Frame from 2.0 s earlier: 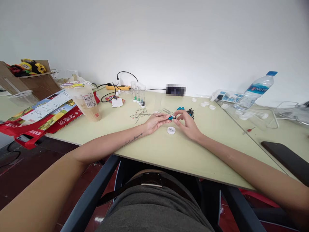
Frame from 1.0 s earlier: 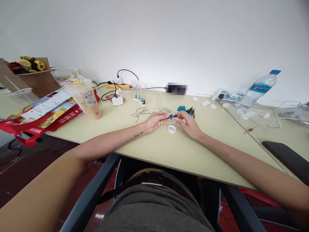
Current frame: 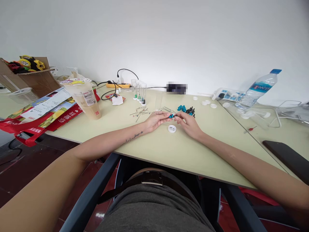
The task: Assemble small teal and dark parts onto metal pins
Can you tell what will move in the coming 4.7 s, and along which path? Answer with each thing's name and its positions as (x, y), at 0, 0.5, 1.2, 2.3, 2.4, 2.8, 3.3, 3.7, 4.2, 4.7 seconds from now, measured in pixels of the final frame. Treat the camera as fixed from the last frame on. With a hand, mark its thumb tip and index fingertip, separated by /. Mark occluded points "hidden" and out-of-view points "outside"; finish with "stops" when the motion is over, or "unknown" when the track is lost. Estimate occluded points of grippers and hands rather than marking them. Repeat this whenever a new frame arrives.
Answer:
right hand: (176, 117)/(174, 119) (182, 114)/(175, 117) stops

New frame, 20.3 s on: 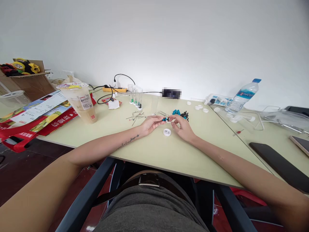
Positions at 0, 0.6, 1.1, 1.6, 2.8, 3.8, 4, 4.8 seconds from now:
right hand: (173, 123)/(168, 118) (173, 123)/(169, 117) (173, 123)/(168, 119) (173, 123)/(168, 117) (172, 121)/(170, 125) (170, 122)/(169, 123) (170, 123)/(169, 120) (170, 123)/(169, 120)

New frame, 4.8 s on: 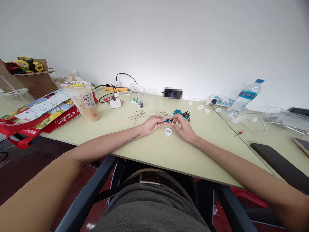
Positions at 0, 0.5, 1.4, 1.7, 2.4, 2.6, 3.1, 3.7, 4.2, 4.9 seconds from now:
right hand: (171, 123)/(171, 120) (172, 121)/(171, 123) (173, 120)/(171, 123) (174, 120)/(172, 126) (171, 123)/(170, 121) (172, 121)/(171, 126) (171, 123)/(170, 120) stops

